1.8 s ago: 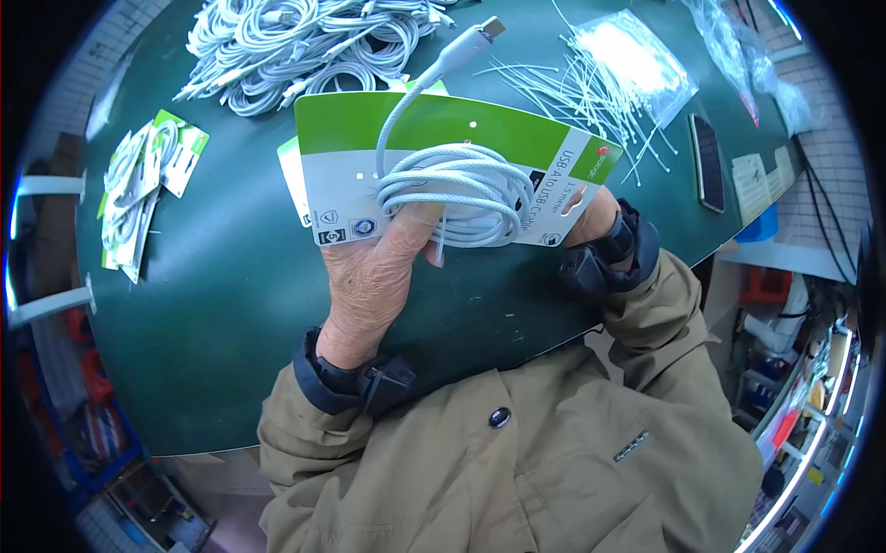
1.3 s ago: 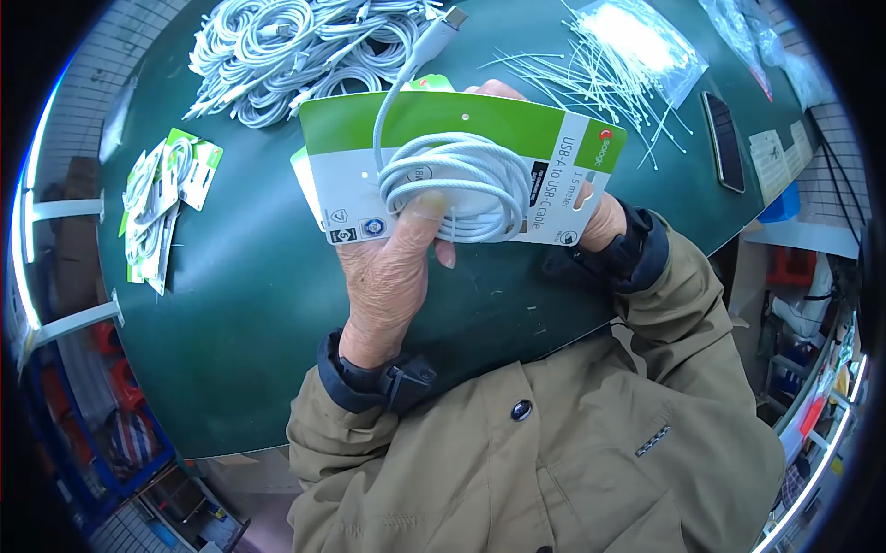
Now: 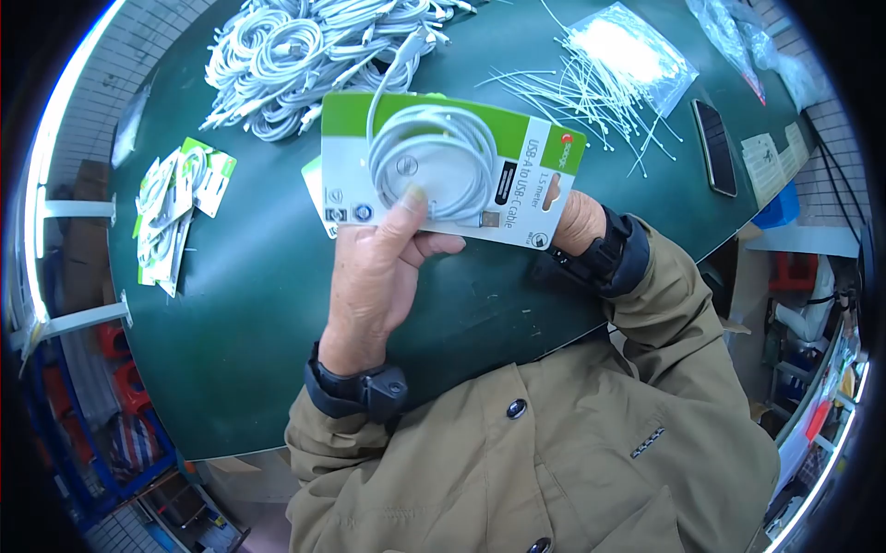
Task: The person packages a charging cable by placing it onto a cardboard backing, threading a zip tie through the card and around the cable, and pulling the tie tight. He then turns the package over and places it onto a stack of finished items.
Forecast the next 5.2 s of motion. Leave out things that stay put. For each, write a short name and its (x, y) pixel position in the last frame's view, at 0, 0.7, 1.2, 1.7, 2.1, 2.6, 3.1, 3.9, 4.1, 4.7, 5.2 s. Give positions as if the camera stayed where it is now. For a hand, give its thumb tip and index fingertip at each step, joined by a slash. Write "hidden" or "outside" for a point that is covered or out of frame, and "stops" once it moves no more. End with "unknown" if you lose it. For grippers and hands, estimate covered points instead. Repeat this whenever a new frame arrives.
green and white backing card: (450, 169) (452, 184) (433, 194) (393, 186) (416, 203) (411, 204) (415, 191) (414, 187) (413, 186) (454, 196) (457, 202)
coiled white USB cable: (432, 163) (445, 194) (426, 212) (390, 200) (398, 227) (407, 209) (415, 205) (422, 202) (421, 202) (449, 214) (451, 220)
left hand: (411, 189)/(422, 163) (437, 214)/(427, 179) (423, 223)/(410, 199) (377, 225)/(339, 189) (384, 242)/(317, 162) (390, 226)/(387, 185) (387, 224)/(395, 173) (393, 212)/(394, 198) (392, 213)/(394, 198) (407, 227)/(412, 216) (413, 230)/(419, 219)
right hand: (483, 216)/(446, 180) (446, 159)/(451, 140) (486, 115)/(471, 97) (459, 171)/(452, 135) (459, 192)/(450, 155) (433, 213)/(413, 168) (431, 192)/(437, 170) (445, 189)/(453, 178) (441, 187)/(455, 180) (538, 100)/(550, 87) (543, 106)/(553, 106)

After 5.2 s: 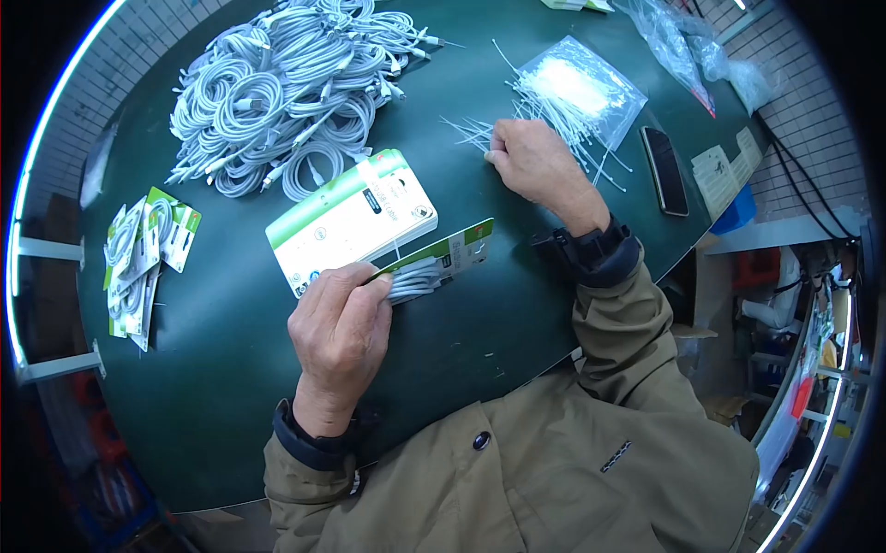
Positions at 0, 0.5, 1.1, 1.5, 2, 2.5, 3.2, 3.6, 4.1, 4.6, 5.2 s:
green and white backing card: (415, 263) (422, 264) (446, 275) (444, 274) (442, 274) (442, 276) (438, 283) stops
coiled white USB cable: (411, 281) (419, 283) (433, 291) (433, 292) (432, 291) (430, 294) (432, 300) (436, 303) stops
white zip tie: hidden hidden (470, 121) (478, 118) (495, 102) (493, 107) (440, 162) (435, 176) (431, 197) (415, 219) (412, 225)
left hand: (376, 291)/(381, 283) (383, 292)/(389, 285) (397, 296)/(402, 295) (396, 297)/(400, 295) (395, 297)/(399, 296) (393, 299)/(399, 297) (396, 308)/(403, 302) (397, 309)/(407, 302) (405, 304)/(408, 298) (401, 301)/(408, 294) (402, 307)/(407, 302)
right hand: (494, 154)/(504, 153) (491, 149)/(494, 144) (477, 141)/(476, 123) (492, 127)/(492, 121) (499, 111)/(500, 111) (486, 106)/(494, 102) (441, 161)/(431, 162) (429, 166)/(431, 183) (415, 184)/(412, 186) (407, 209)/(405, 202) (405, 218)/(406, 215)

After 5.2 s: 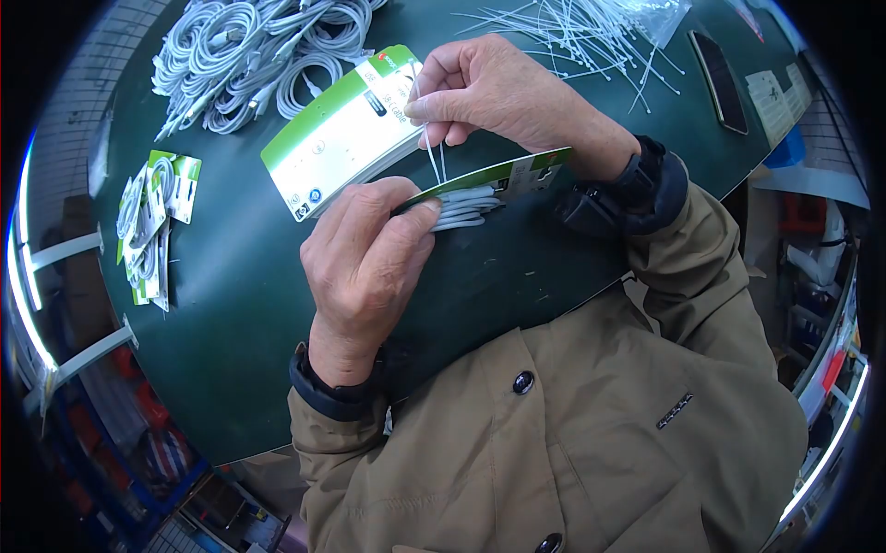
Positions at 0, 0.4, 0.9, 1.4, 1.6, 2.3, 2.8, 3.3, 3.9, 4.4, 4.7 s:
green and white backing card: (468, 188) (470, 189) (469, 200) (466, 202) (467, 202) (465, 202) (465, 202) (465, 200) (464, 211) (406, 226) (414, 228)
coiled white USB cable: (464, 209) (463, 212) (459, 224) (459, 224) (459, 224) (458, 226) (457, 225) (460, 221) (459, 234) (405, 228) (412, 223)
white zip tie: (424, 122) (426, 130) (422, 136) (424, 140) (424, 139) (432, 142) (430, 155) (440, 197) (450, 205) (415, 200) (392, 198)
left hand: (417, 219)/(419, 210) (419, 219)/(423, 214) (417, 232)/(420, 229) (417, 234)/(420, 231) (418, 232)/(421, 229) (418, 232)/(421, 229) (417, 234)/(419, 228) (417, 231)/(420, 224) (423, 237)/(422, 227) (376, 219)/(376, 197) (383, 214)/(381, 188)
right hand: (414, 113)/(416, 111) (417, 120)/(423, 121) (410, 123)/(419, 128) (412, 127)/(417, 129) (413, 131)/(417, 133) (421, 132)/(425, 133) (419, 149)/(423, 149) (419, 162)/(428, 176) (426, 184)/(413, 181) (409, 206)/(396, 182) (414, 188)/(397, 179)

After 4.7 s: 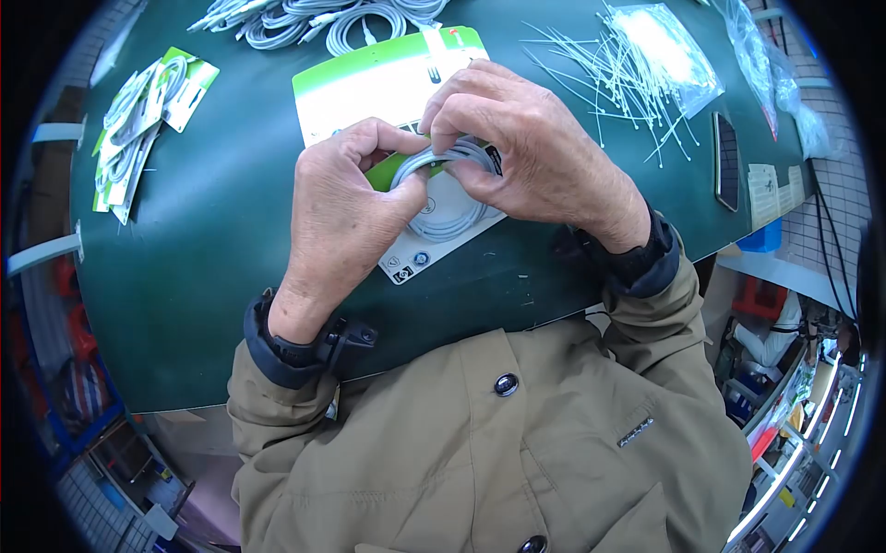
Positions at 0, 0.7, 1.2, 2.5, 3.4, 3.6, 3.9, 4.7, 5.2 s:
green and white backing card: (443, 196) (454, 205) (452, 206) (456, 208) (457, 210) (454, 207) (450, 206) (434, 194) (427, 196)
coiled white USB cable: (443, 191) (449, 203) (451, 206) (456, 208) (455, 210) (452, 209) (448, 206) (429, 195) (423, 196)
white zip tie: (435, 159) (422, 143) (412, 132) (429, 136) (431, 129) (449, 142) (471, 196) (423, 158) (419, 164)
left hand: (414, 173)/(420, 147) (428, 180)/(426, 163) (430, 181)/(434, 165) (437, 185)/(438, 171) (439, 188)/(437, 162) (438, 183)/(436, 160) (445, 183)/(440, 164) (408, 173)/(415, 153) (404, 172)/(408, 157)
right hand: (457, 157)/(450, 142) (436, 145)/(442, 134) (421, 134)/(429, 124) (411, 123)/(426, 101) (438, 129)/(421, 118) (441, 156)/(424, 149) (463, 179)/(438, 180) (445, 169)/(440, 168) (439, 174)/(458, 171)

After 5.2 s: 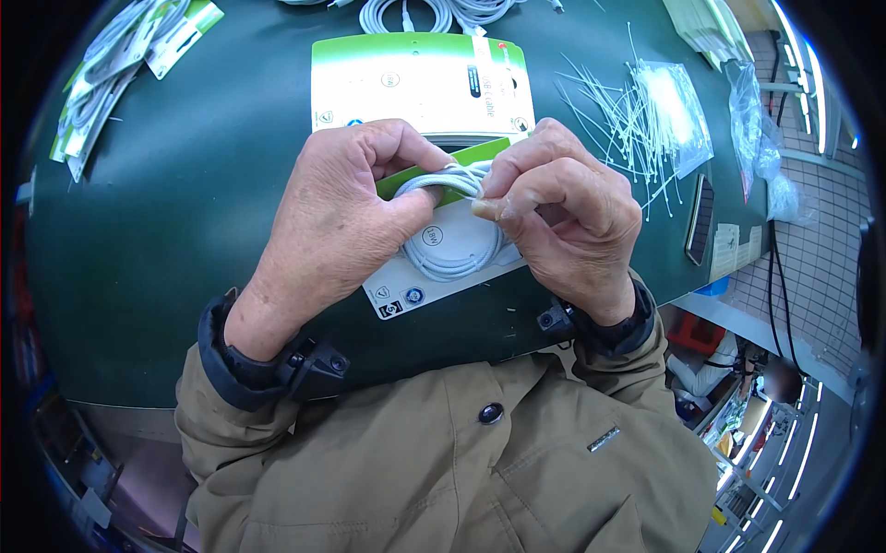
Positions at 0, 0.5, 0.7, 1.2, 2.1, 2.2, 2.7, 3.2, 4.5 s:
green and white backing card: (454, 224) (454, 225) (455, 225) (496, 234) (505, 223) (506, 223) (498, 257) (512, 258) (497, 112)
coiled white USB cable: (450, 223) (447, 225) (446, 229) (458, 244) (474, 239) (475, 239) (481, 270) (499, 262) (484, 148)
white zip tie: (464, 192) (454, 186) (447, 176) (470, 186) (434, 197) (439, 200) (478, 195) (492, 194) hidden
left hand: (434, 191)/(441, 175) (431, 196)/(442, 175) (453, 200)/(449, 175) (463, 205)/(459, 181) (432, 203)/(461, 173) (432, 205)/(466, 175) (435, 248)/(477, 219) (468, 271)/(516, 233) (479, 123)/(449, 21)
right hand: (480, 207)/(511, 214) (469, 204)/(484, 212) (465, 219)/(448, 203) (488, 241)/(481, 220) (507, 242)/(484, 156) (511, 249)/(484, 155) (492, 213)/(493, 187) (501, 187)/(519, 186) (524, 152)/(491, 110)

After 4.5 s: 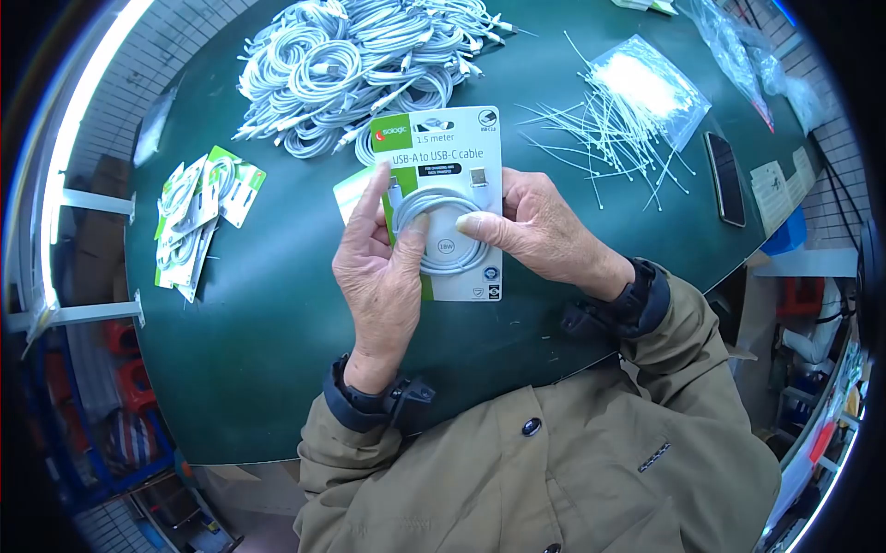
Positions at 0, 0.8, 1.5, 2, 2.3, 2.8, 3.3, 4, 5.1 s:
green and white backing card: (439, 203) (451, 196) (453, 206) (447, 197) (453, 197) (446, 191) (444, 192) (462, 176) (417, 180)
coiled white USB cable: (440, 231) (460, 223) (458, 228) (456, 223) (460, 223) (454, 218) (452, 218) (468, 204) (430, 200)
left hand: (429, 217)/(382, 162) (442, 205)/(447, 173) (444, 206)/(448, 171) (444, 202)/(449, 171) (444, 206)/(425, 171) (438, 191)/(430, 175) (443, 190)/(441, 171) (455, 221)/(449, 200) (426, 215)/(414, 181)
right hand: (462, 223)/(443, 199) (463, 211)/(483, 129) (465, 202)/(465, 185) (466, 204)/(464, 178) (468, 201)/(476, 185) (463, 198)/(470, 183) (465, 196)/(477, 184) (481, 179)/(495, 137) (472, 229)/(454, 138)

